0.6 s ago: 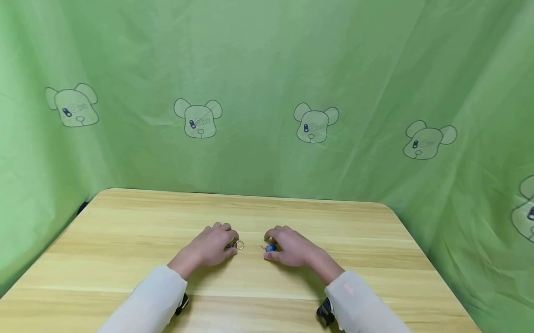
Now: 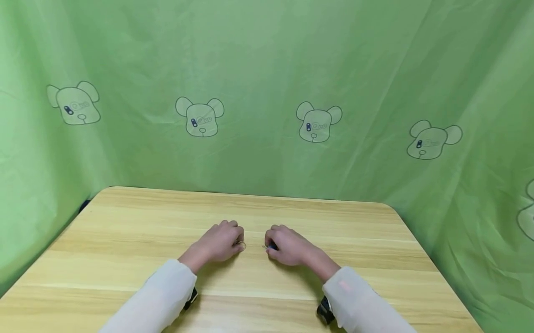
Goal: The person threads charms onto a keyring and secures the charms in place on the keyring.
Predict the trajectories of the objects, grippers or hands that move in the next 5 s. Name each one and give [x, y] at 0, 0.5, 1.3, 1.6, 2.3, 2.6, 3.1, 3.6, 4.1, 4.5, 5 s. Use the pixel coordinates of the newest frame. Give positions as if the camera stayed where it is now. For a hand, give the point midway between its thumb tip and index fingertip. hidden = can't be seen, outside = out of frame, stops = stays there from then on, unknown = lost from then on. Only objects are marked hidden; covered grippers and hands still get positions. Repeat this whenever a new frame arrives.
metal key on a keyring: [239, 244] [240, 247] [241, 244] [253, 238] [251, 233] [251, 235] stops
small blue charm: [273, 246] hidden hidden hidden [271, 223] stops
left hand: [255, 245] [256, 245] [259, 234] [263, 229] [265, 223] stops
right hand: [280, 247] [281, 246] [280, 241] [278, 229] [272, 223] stops

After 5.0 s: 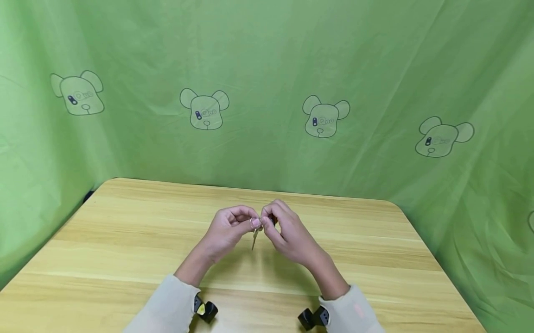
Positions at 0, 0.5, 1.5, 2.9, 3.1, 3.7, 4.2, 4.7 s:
metal key on a keyring: [255, 235] [255, 236] [262, 232] [254, 232] [255, 234] [257, 226] [256, 221] [256, 220]

